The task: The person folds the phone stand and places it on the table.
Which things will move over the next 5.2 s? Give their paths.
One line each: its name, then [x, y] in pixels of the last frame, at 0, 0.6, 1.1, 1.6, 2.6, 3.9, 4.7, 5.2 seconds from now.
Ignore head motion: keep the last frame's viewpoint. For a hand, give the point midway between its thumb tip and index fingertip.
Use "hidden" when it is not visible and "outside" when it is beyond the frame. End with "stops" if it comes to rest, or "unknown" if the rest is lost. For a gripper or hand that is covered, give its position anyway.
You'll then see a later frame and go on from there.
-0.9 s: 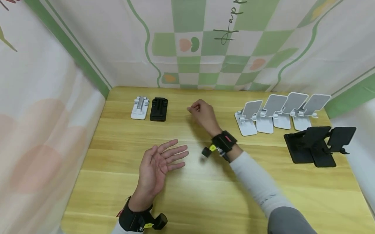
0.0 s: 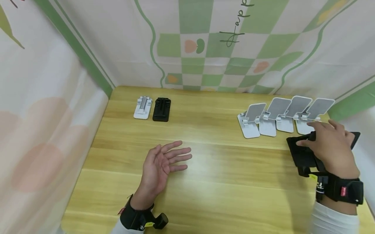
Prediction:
black phone stand: [302, 150] [305, 149] [308, 148] [279, 142] [226, 151] [222, 151] stops
left hand: [177, 144] [180, 142] [183, 144] [195, 147] [220, 157] [216, 157] stops
right hand: [308, 132] [321, 136] [324, 135] [295, 126] [233, 131] [227, 140] stops

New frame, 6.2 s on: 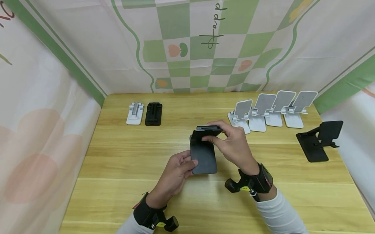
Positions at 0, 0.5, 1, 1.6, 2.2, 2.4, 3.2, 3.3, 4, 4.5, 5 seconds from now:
black phone stand: [204, 149] [202, 148] [200, 150] [192, 146] [189, 144] [190, 142] [195, 147] stops
left hand: [204, 156] [204, 156] [204, 156] [197, 150] [192, 147] [190, 146] [195, 149] stops
right hand: [210, 134] [209, 133] [207, 134] [202, 145] [199, 149] [205, 145] [211, 143] [210, 144] [209, 146] stops

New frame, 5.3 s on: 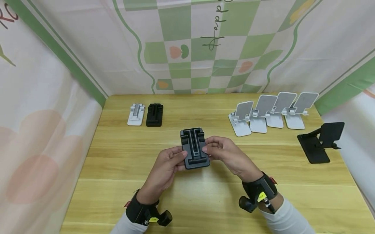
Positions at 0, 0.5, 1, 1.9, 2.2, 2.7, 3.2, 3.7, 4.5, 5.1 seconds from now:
black phone stand: [195, 148] [186, 121] [172, 114] stops
black phone stand: [321, 142] [321, 142] [321, 142] [321, 142] [321, 142] [321, 142] [321, 142] [314, 143] [275, 131] [223, 141]
left hand: [194, 149] [185, 144] [179, 144] [180, 145] [179, 145] [175, 145] [175, 144] [176, 144] [185, 146] [205, 151]
right hand: [208, 147] [199, 121] [185, 114] [188, 115] [206, 108] [323, 104] [334, 123] [337, 125] [291, 116] [234, 122]

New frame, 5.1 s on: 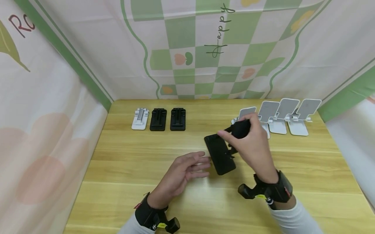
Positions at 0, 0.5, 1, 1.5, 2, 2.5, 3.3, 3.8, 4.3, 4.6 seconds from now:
black phone stand: [226, 146] [211, 150] [209, 151] [207, 151] [206, 152] [206, 153] [207, 154] [207, 155] [207, 155] [204, 156]
left hand: [208, 155] [208, 157] [205, 157] [203, 160] [202, 160] [202, 161] [204, 162] [204, 161] [204, 160] [202, 160]
right hand: [237, 127] [219, 134] [214, 138] [214, 140] [213, 141] [212, 142] [212, 140] [212, 139] [209, 137] [207, 138]

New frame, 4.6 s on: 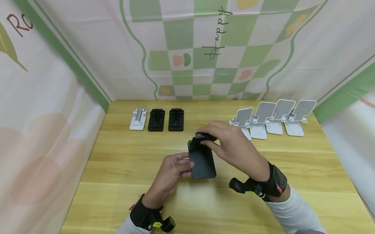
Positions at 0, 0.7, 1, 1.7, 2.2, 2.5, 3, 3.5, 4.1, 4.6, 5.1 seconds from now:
black phone stand: [202, 156] [200, 157] [197, 155] [196, 151] [197, 153] [199, 154] [200, 154] [201, 155] [200, 147] [198, 121] [196, 119]
left hand: [200, 160] [199, 158] [197, 156] [192, 153] [193, 155] [194, 154] [196, 153] [196, 154] [195, 153] [194, 151] [191, 149]
right hand: [205, 138] [206, 150] [204, 154] [209, 148] [213, 147] [213, 151] [213, 151] [213, 153] [213, 145] [210, 120] [208, 120]

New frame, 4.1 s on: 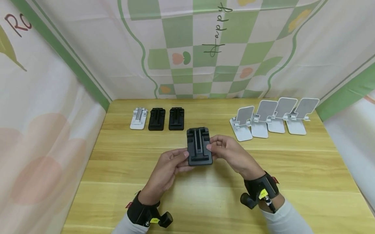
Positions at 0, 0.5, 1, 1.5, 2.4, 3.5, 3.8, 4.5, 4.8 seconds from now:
black phone stand: [199, 146] [198, 120] [196, 118] stops
white phone stand: [243, 124] [243, 124] [243, 124] [243, 124] [243, 124] [231, 124] [216, 132] [201, 147] [200, 147]
right hand: [213, 145] [211, 119] [208, 119] [209, 121] [244, 111] [241, 112] [228, 120] [208, 136] [208, 137]

